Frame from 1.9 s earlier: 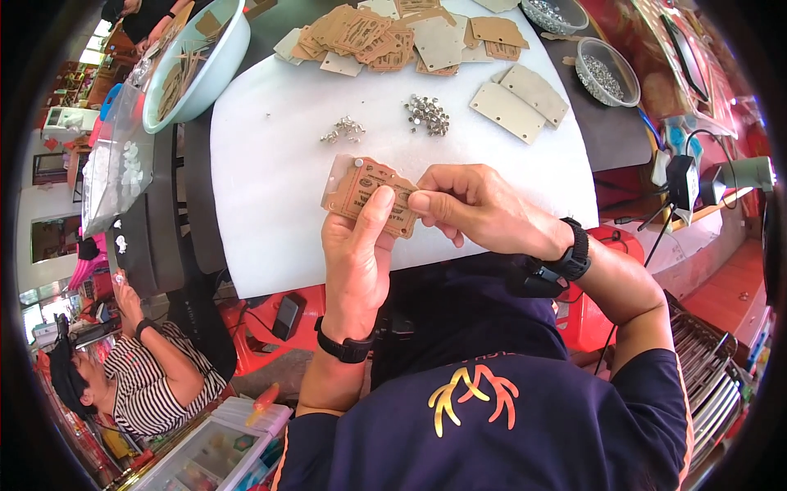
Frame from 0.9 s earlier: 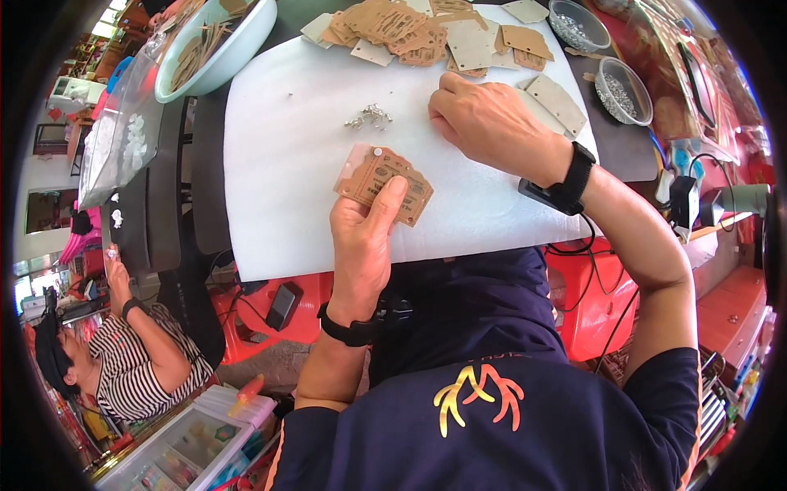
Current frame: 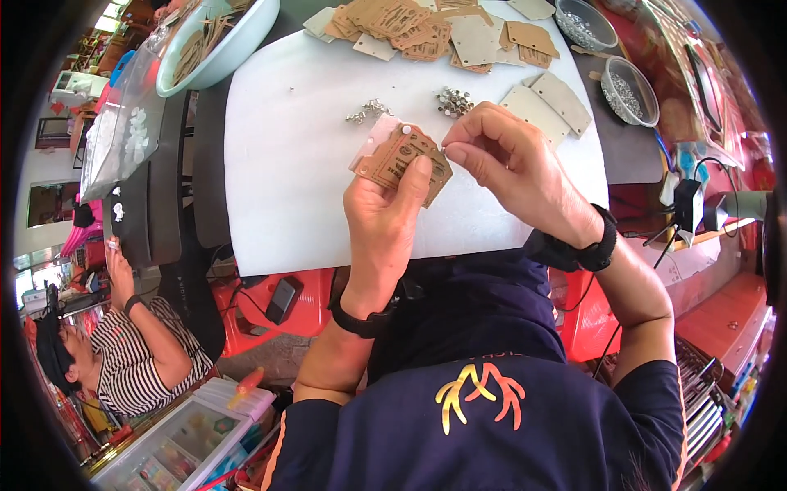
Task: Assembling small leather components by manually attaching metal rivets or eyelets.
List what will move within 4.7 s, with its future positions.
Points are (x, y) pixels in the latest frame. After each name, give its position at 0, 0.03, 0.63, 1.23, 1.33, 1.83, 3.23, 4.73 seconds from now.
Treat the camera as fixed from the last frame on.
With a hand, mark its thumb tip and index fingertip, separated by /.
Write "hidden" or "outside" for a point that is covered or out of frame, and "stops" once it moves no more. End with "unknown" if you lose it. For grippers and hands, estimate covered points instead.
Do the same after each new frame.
brown printed leather label with riveted grey backing: (401, 160) (403, 158) (421, 151) (425, 150) (427, 151) (432, 160) (342, 183) (360, 148)
left hand: (416, 156)/(410, 127) (421, 156)/(416, 126) (447, 154)/(438, 125) (448, 154)/(445, 128) (452, 157)/(449, 131) (457, 167)/(452, 137) (375, 199)/(365, 173) (398, 169)/(388, 137)
right hand: (457, 155)/(460, 151) (457, 155)/(459, 151) (464, 152)/(466, 146) (466, 152)/(462, 139) (468, 154)/(466, 143) (471, 156)/(469, 162) (394, 119)/(405, 117) (417, 150)/(412, 167)

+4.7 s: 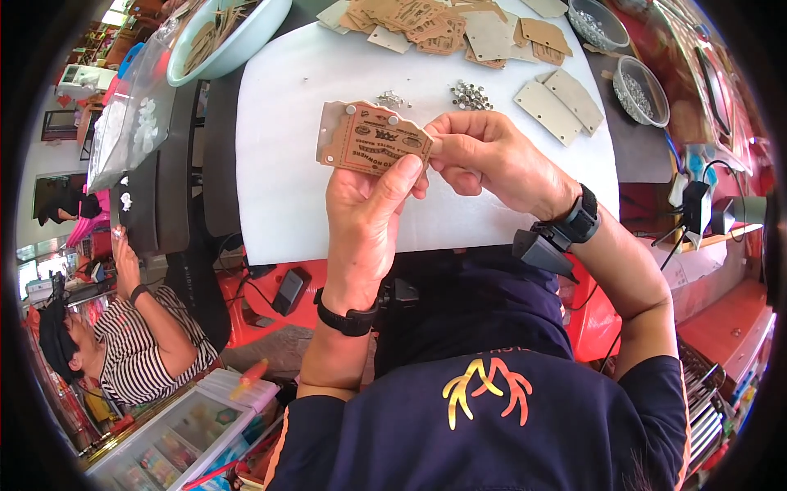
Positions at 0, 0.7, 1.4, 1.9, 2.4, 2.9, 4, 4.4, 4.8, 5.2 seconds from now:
left hand: (412, 160)/(402, 128) (423, 157)/(408, 120) (422, 153)/(400, 116) (403, 160)/(380, 123) (401, 161)/(383, 126) (401, 161)/(383, 127) (416, 161)/(401, 129) stops
right hand: (431, 142)/(425, 159) (444, 142)/(437, 154) (458, 135)/(461, 146) (512, 121)/(518, 119) (504, 118)/(493, 110) (510, 133)/(511, 128) (515, 130)/(518, 126) (520, 126)/(525, 123) (513, 104)/(518, 105) (507, 107)/(512, 107)

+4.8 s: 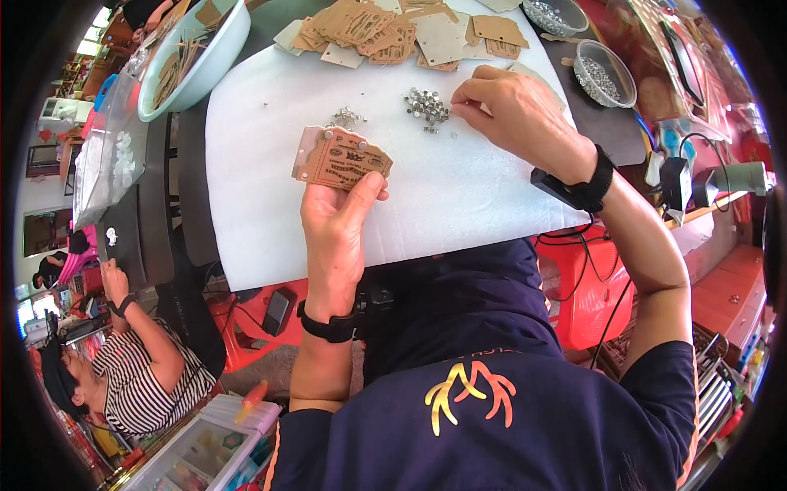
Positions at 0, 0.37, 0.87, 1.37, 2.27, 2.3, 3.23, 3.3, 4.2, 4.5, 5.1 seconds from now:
brown printed leather label with riveted grey backing: (343, 158) (344, 156) (362, 140) (373, 142) (379, 140) (379, 140) (379, 144) (379, 144) (393, 140) (389, 148) (399, 152)
left hand: (374, 174)/(357, 145) (375, 173)/(360, 143) (398, 156)/(376, 121) (407, 154)/(388, 123) (410, 154)/(391, 121) (409, 154)/(391, 122) (409, 157)/(390, 127) (409, 156)/(390, 126) (421, 162)/(408, 131) (420, 161)/(406, 128) (429, 167)/(422, 135)
right hand: (469, 104)/(475, 104) (464, 108)/(469, 107) (436, 170)/(441, 163) (431, 162)/(439, 159) (435, 159)/(441, 163) (435, 158)/(441, 164) (432, 160)/(432, 152) (431, 162)/(432, 151) (440, 157)/(438, 166) (440, 155)/(438, 157) (450, 165)/(451, 161)

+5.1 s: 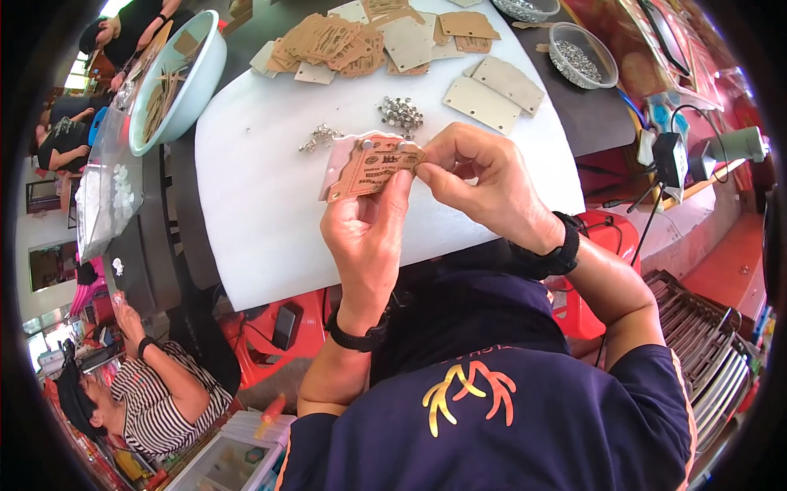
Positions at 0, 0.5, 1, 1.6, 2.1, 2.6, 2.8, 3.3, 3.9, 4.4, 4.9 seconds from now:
brown printed leather label with riveted grey backing: (371, 166) (444, 165) (570, 122) (560, 121) (560, 124) (561, 120) (561, 112) (563, 118) (475, 78) outside outside
left hand: (402, 177)/(392, 146) (486, 183)/(480, 141) (589, 117)/(569, 110) (578, 115)/(555, 112) (575, 115)/(556, 113) (576, 109)/(558, 112) (580, 108)/(565, 105) (582, 112)/(564, 112) (473, 65)/(461, 71) (452, 124)/(441, 108) (430, 205)/(427, 186)
right hand: (424, 172)/(426, 168) (501, 180)/(496, 179) (606, 138)/(596, 150) (593, 130)/(592, 140) (589, 133)/(593, 141) (595, 134)/(594, 142) (602, 135)/(593, 136) (615, 132)/(602, 138) (552, 45)/(555, 80) outside (505, 104)/(516, 71)

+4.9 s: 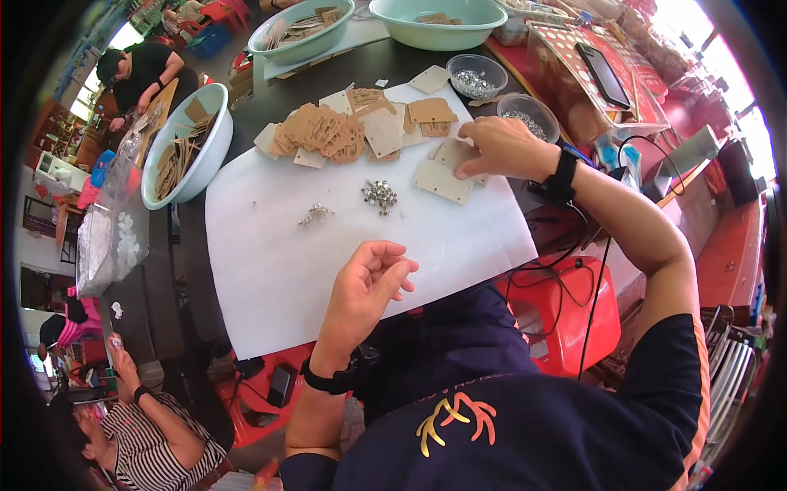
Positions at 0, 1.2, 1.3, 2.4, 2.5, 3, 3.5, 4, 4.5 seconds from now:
grey leather backing piece: (459, 157) (385, 257) (381, 255) (384, 232) (384, 230) (395, 238) (393, 243) (409, 241) (390, 231)
brown printed leather label: (432, 110) (425, 113) (423, 113) (428, 203) (422, 221) (413, 246) (405, 248) (422, 245) (402, 236)
left hand: (405, 266)/(402, 251) (382, 263)/(389, 248) (379, 263)/(386, 248) (383, 238)/(388, 223) (380, 235)/(391, 223) (386, 236)/(407, 231) (390, 242)/(406, 228) (403, 244)/(409, 238) (391, 246)/(395, 241)
right hand: (465, 177)/(473, 147) (442, 113)/(430, 97) (443, 113)/(431, 97) (451, 198)/(444, 187) (452, 216)/(445, 203) (455, 240)/(437, 232) (451, 243)/(431, 234) (424, 222)/(423, 216) (423, 213)/(417, 189)

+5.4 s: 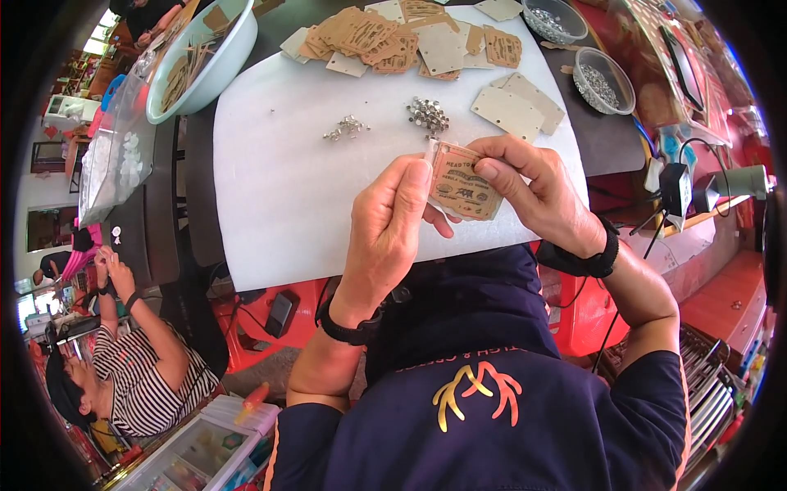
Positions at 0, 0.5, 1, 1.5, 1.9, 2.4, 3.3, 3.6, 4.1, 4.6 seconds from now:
grey leather backing piece: (457, 179) (455, 180) (469, 206) (455, 153) (448, 173) (449, 176) (457, 172) (464, 175) (460, 165) (452, 170)
brown printed leather label: (465, 182) (460, 180) (464, 205) (460, 153) (460, 172) (476, 168) (481, 170) (489, 170) (470, 167) (464, 171)
left hand: (418, 165)/(452, 168) (424, 165)/(451, 165) (434, 167)/(447, 176) (440, 181)/(449, 160) (438, 181)/(441, 161) (426, 177)/(441, 150) (434, 179)/(446, 150) (443, 181)/(457, 152) (444, 176)/(450, 150) (433, 173)/(431, 156)
right hand: (482, 164)/(469, 154) (471, 165)/(473, 159) (461, 167)/(462, 160) (494, 116)/(478, 127) (485, 135)/(472, 127) (496, 132)/(471, 124) (501, 141)/(485, 118) (507, 138)/(488, 118) (493, 139)/(490, 122) (485, 150)/(476, 125)

